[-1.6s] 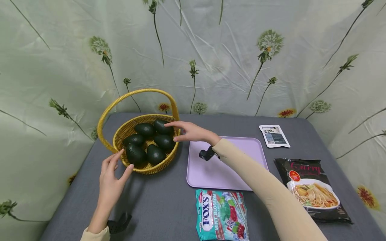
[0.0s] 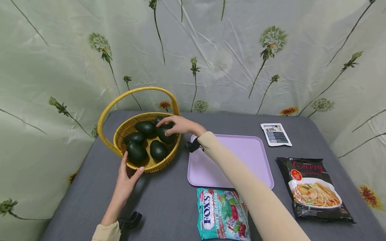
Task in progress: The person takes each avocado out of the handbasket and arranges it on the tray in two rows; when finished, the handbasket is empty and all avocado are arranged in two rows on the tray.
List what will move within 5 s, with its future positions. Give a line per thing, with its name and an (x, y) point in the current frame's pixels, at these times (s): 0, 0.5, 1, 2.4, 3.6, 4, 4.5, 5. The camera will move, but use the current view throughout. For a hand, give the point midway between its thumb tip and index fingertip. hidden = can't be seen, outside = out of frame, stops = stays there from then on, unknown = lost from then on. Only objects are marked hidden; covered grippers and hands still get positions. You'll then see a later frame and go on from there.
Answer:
dark green avocado: (166, 134) (199, 136) (205, 143) (197, 142) stops
dark green avocado: (159, 151) (159, 151) (159, 151) (159, 151) (159, 149) (158, 148) (185, 130) (228, 143)
right hand: (158, 131) (194, 132) (200, 138) (196, 132) (149, 149) (148, 147) (180, 127) (222, 138)

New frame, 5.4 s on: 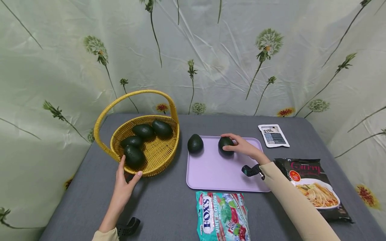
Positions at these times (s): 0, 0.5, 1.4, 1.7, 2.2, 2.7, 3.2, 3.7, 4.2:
dark green avocado: (134, 157) (134, 157) (134, 157) (134, 157) (134, 157) (134, 157) (135, 160) (140, 161) (161, 143)
right hand: (221, 142) (222, 140) (224, 137) (219, 131) (175, 132) (136, 150) (128, 158) (130, 161) (154, 139)

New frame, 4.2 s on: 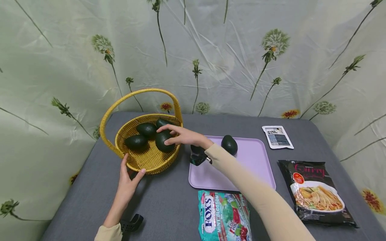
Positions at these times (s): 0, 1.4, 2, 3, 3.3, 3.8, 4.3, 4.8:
dark green avocado: (165, 141) (257, 148) stops
dark green avocado: (136, 143) (136, 143) (136, 143) (136, 143) (136, 143) (136, 143) (136, 143) (136, 151)
right hand: (158, 137) (255, 143) (254, 144) (256, 133) (237, 130) (177, 128) (137, 140) (133, 147)

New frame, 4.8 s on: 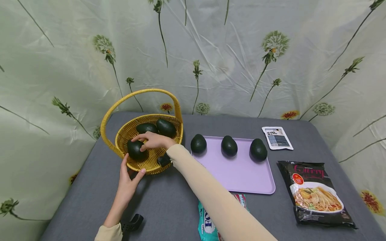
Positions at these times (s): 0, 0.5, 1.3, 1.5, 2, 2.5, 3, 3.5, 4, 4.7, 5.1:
dark green avocado: (138, 150) (141, 155) (166, 138) (184, 139) (206, 163) (201, 172) (204, 173) (200, 173) stops
right hand: (133, 147) (132, 154) (159, 134) (179, 135) (201, 159) (196, 169) (198, 167) (196, 167) (198, 162) (183, 133) (163, 125)

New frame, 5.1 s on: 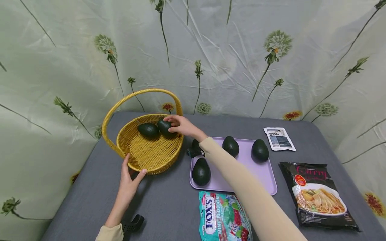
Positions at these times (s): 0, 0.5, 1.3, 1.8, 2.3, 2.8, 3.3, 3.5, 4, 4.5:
dark green avocado: (168, 128) (164, 134) (163, 132) (188, 134) (228, 159) (231, 172) stops
right hand: (164, 125) (157, 131) (156, 130) (185, 133) (225, 157) (230, 171) (230, 172) (231, 171) (234, 158) (204, 139)

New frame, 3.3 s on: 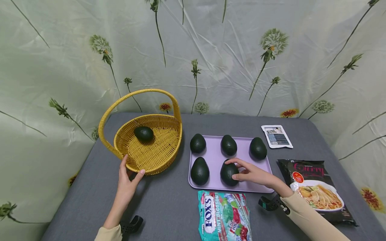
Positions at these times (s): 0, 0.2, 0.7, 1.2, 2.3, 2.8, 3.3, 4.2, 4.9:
dark green avocado: (144, 134) (144, 134) (144, 134) (144, 134) (144, 134) (144, 142) (151, 140) (225, 136) (271, 167)
right hand: (228, 171) (229, 170) (231, 157) (201, 139) (140, 134) (136, 143) (142, 139) (220, 131) (269, 161)

